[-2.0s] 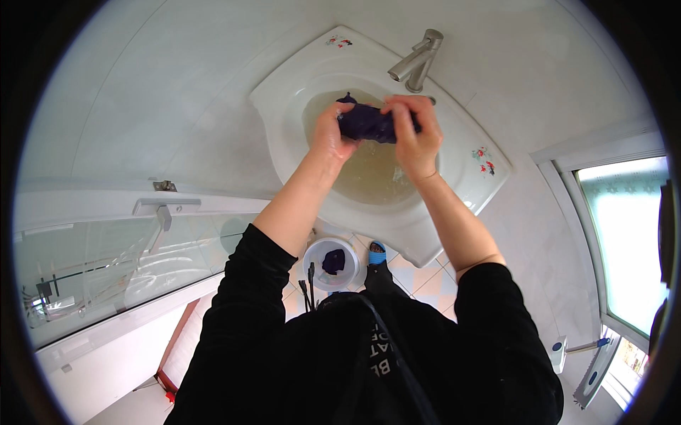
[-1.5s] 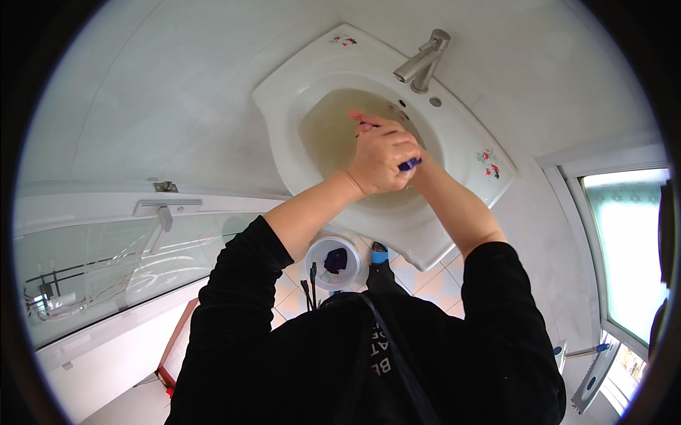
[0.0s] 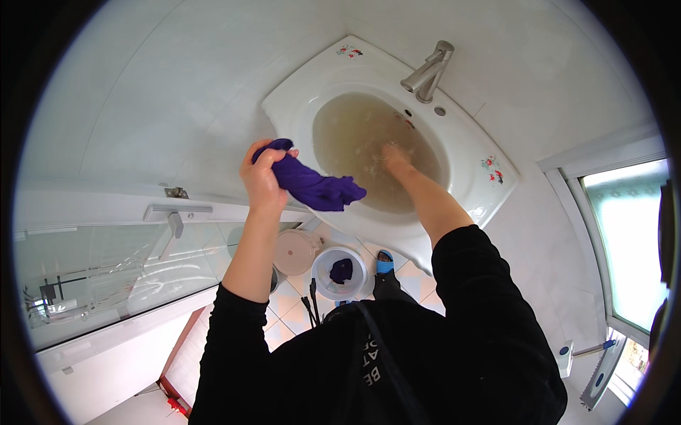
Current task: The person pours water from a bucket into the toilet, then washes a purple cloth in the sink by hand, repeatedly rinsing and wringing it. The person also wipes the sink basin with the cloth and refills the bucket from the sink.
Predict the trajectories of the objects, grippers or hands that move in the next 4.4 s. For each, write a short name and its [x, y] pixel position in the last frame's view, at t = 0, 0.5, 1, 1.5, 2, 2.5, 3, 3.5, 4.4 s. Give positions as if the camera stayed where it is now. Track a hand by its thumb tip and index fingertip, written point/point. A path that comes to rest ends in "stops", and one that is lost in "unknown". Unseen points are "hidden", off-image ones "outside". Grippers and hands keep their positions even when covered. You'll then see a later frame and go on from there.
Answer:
purple cloth: [309, 183] [306, 201] [309, 199] [307, 197] [309, 200] [314, 200] [319, 189] [322, 190] [325, 190]
left hand: [281, 154]/[277, 142] [268, 171]/[271, 161] [277, 169]/[277, 160] [274, 166]/[275, 159] [278, 169]/[281, 161] [285, 167]/[288, 160] [298, 167]/[295, 161] [302, 168]/[300, 164] [304, 165]/[301, 164]
right hand: [381, 156]/[382, 151] [380, 149]/[381, 145] [379, 162]/[379, 156] [370, 167]/[369, 160] [374, 158]/[375, 152] [373, 163]/[372, 160] [376, 160]/[375, 159] [380, 163]/[379, 163] [381, 158]/[381, 159]

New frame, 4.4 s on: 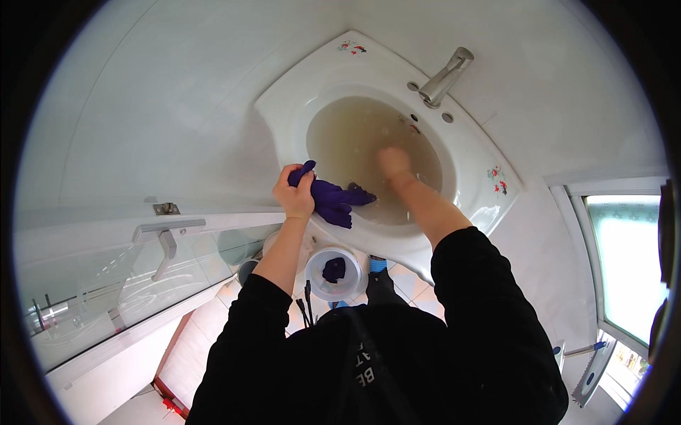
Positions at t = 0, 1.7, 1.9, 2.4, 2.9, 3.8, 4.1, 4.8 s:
left hand: [308, 171]/[304, 169] [316, 173]/[311, 170] [317, 175]/[311, 171] [319, 171]/[313, 168] [321, 173]/[315, 169] stops
right hand: [385, 161]/[385, 162] [405, 163]/[399, 158] [407, 163]/[399, 155] [403, 150]/[398, 144] [395, 147]/[396, 148] [395, 152]/[396, 150] [398, 152]/[399, 149] [397, 152]/[400, 147]

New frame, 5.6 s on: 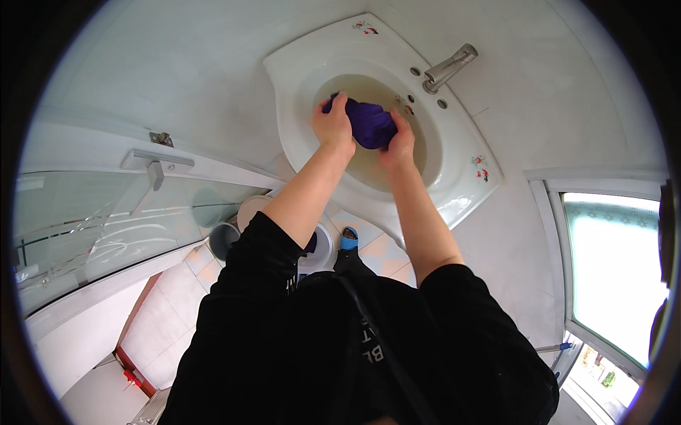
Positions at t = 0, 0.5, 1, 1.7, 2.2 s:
purple cloth: [368, 122] [341, 125] [327, 94] [380, 166] [396, 158]
left hand: [342, 94]/[337, 99] [325, 133]/[314, 124] [256, 149]/[257, 141] [301, 129]/[279, 109] [305, 128]/[282, 111]
right hand: [401, 109]/[388, 107] [337, 108]/[363, 83] [275, 98]/[287, 83] [410, 177]/[407, 158] [389, 121]/[396, 110]

